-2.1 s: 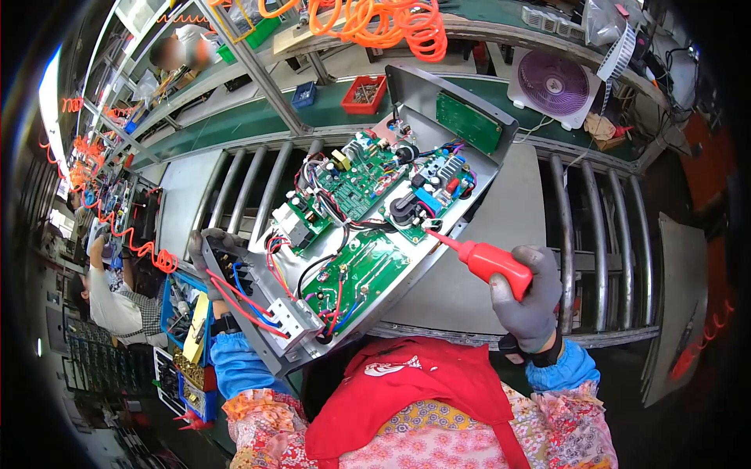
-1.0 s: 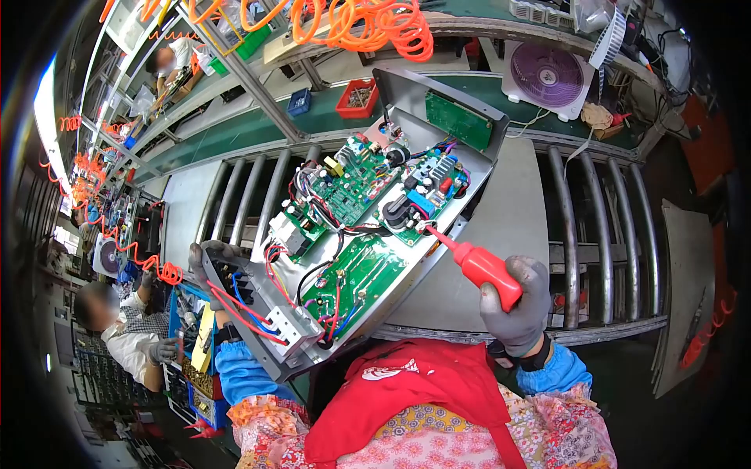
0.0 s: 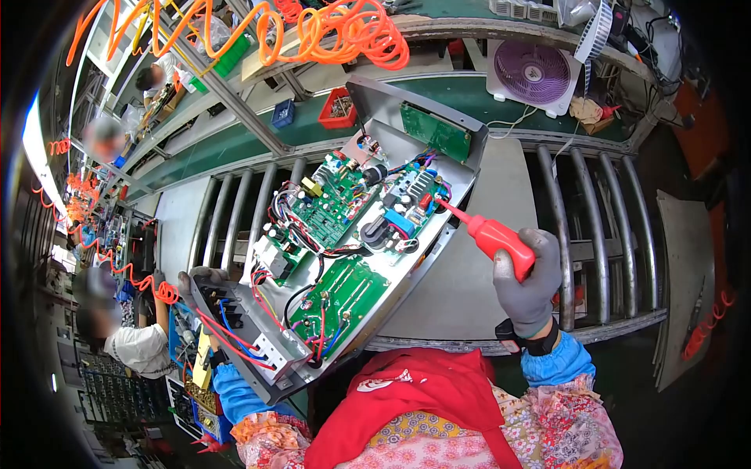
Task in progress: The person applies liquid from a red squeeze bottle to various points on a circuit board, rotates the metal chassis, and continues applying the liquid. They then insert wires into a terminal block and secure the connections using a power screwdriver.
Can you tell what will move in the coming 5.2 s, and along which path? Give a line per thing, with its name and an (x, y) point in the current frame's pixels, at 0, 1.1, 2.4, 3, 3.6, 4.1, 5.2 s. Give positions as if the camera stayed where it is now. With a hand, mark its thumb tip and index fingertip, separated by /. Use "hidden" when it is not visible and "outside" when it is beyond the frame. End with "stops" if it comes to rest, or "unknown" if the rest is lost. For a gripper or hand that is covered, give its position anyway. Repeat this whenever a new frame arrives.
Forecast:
red squeeze bottle: (499, 242) (498, 213) (392, 139) (388, 140) (400, 143) (409, 150) (409, 142)
right hand: (504, 254)/(524, 235) (511, 223)/(530, 191) (396, 137)/(404, 114) (391, 138)/(400, 116) (403, 138)/(418, 119) (412, 154)/(425, 129) (414, 147)/(427, 122)

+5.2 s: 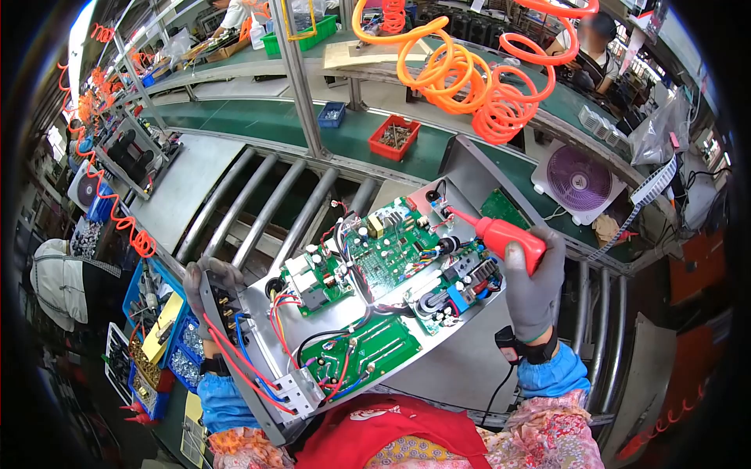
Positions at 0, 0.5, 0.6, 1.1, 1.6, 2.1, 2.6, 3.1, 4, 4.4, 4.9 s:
red squeeze bottle: (509, 240) (466, 182) (459, 178) (452, 173) (398, 259) (424, 274) (416, 271) (416, 273) (407, 269) stops
right hand: (513, 247)/(532, 230) (467, 170)/(476, 153) (456, 164)/(467, 149) (448, 151)/(458, 140) (410, 253)/(420, 204) (436, 269)/(445, 246) (426, 267)/(434, 248) (425, 267)/(434, 250) (413, 266)/(424, 247) stops

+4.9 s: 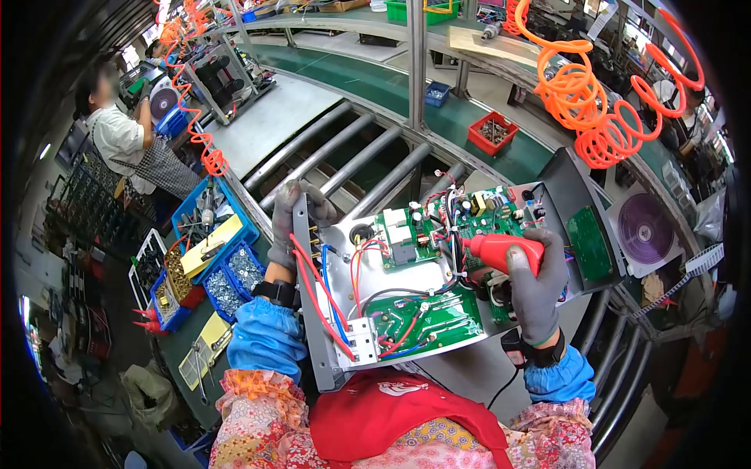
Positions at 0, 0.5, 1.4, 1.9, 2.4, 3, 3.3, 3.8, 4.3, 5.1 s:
red squeeze bottle: (505, 252) (501, 249) (558, 263) (578, 334) (588, 311) (565, 395) (534, 421) outside (670, 337) (648, 267)
metal chassis with circuit boards: (437, 270) (436, 269) (436, 276) (452, 275) (447, 280) (464, 297) (467, 287) (467, 291) (483, 299) (483, 299)
left hand: (292, 184)/(318, 204) (291, 184)/(316, 202) (288, 182)/(317, 202) (245, 235)/(257, 222) (339, 369)/(343, 349) (320, 331)/(304, 308) (323, 271)/(321, 246) (321, 281)/(317, 256) (415, 352)/(438, 336) (547, 345)/(562, 320)
right hand: (514, 252)/(529, 236) (511, 249)/(524, 233) (582, 259)/(582, 247) (593, 323)/(573, 323) (598, 305)/(580, 306) (579, 391)/(564, 385) (546, 419)/(530, 406) outside (691, 339)/(684, 319) (664, 262)/(656, 234)

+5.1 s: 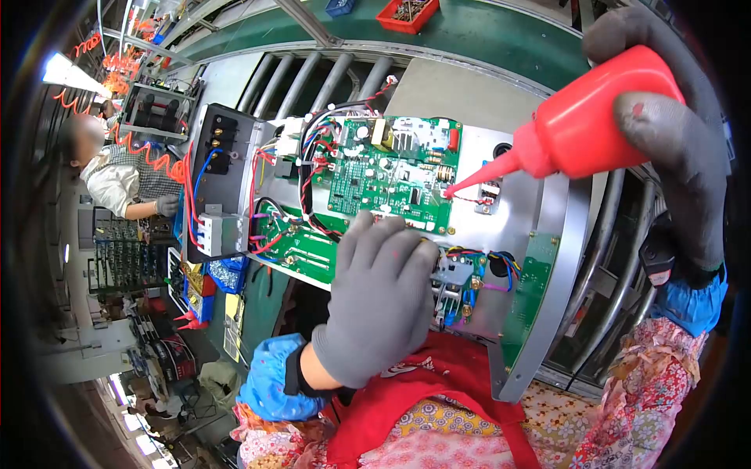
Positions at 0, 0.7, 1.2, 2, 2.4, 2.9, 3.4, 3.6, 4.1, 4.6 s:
red squeeze bottle: (593, 121) (513, 101) (517, 81) (558, 68) (583, 73) (555, 92) (585, 110) (602, 366) (390, 422) (371, 388)
metal chassis with circuit boards: (370, 223) (370, 223) (370, 223) (370, 223) (370, 223) (370, 223) (370, 223) (370, 223) (309, 260) (346, 222)
left hand: (417, 284)/(432, 245) (424, 287)/(429, 256) (420, 277)/(449, 229) (424, 276)/(432, 230) (426, 277)/(425, 243) (427, 291)/(445, 247) (413, 231)/(411, 207) (416, 219)/(410, 203) (149, 266)/(133, 257) (181, 244)/(172, 233)
right hand: (631, 100)/(597, 40) (487, 92)/(478, 57) (521, 76)/(508, 41) (604, 69)/(570, 25) (618, 80)/(582, 33) (580, 87)/(550, 39) (628, 92)/(608, 20) unknown

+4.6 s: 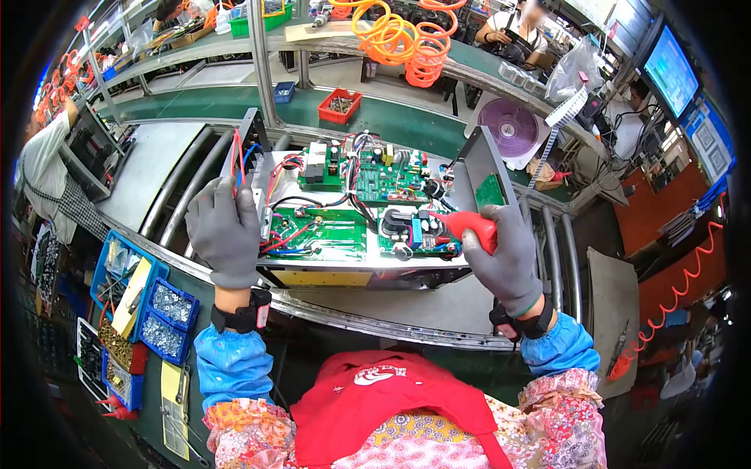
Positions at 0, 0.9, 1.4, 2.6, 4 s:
red squeeze bottle: (471, 229) (468, 228) (472, 228) (314, 334) (310, 303)
left hand: (245, 189)/(230, 178) (244, 190)/(230, 180) (243, 189)/(230, 180) (322, 354)/(327, 342) (298, 304)/(317, 313)
right hand: (472, 235)/(485, 214) (470, 232)/(480, 213) (473, 234)/(484, 213) (324, 326)/(316, 326) (310, 295)/(316, 304)

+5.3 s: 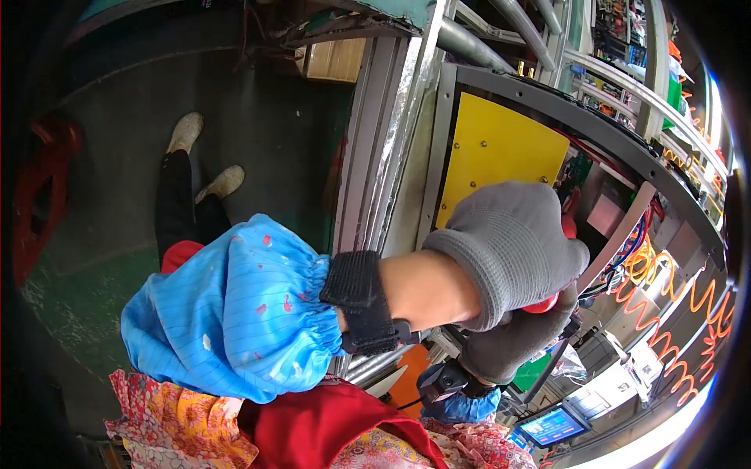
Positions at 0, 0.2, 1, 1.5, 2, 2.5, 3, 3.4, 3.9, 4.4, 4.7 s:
red squeeze bottle: (553, 267) (558, 258) (557, 252) (555, 244) (563, 246) (529, 268) outside outside outside stops
left hand: (569, 249)/(516, 252) (572, 246)/(522, 253) (565, 254)/(516, 264) (564, 243)/(517, 255) (570, 246)/(526, 255) (523, 284)/(488, 264) outside outside (704, 273)/(710, 241) (697, 184)/(697, 170) (712, 228)/(713, 211)
right hand: (572, 276)/(540, 240) (579, 269)/(544, 235) (566, 290)/(543, 248) (565, 276)/(547, 240) (568, 276)/(549, 239) (537, 287)/(502, 272) (545, 387)/(536, 353) (635, 403)/(642, 395) (692, 254)/(714, 248) (694, 258)/(714, 258) (701, 248)/(710, 248)

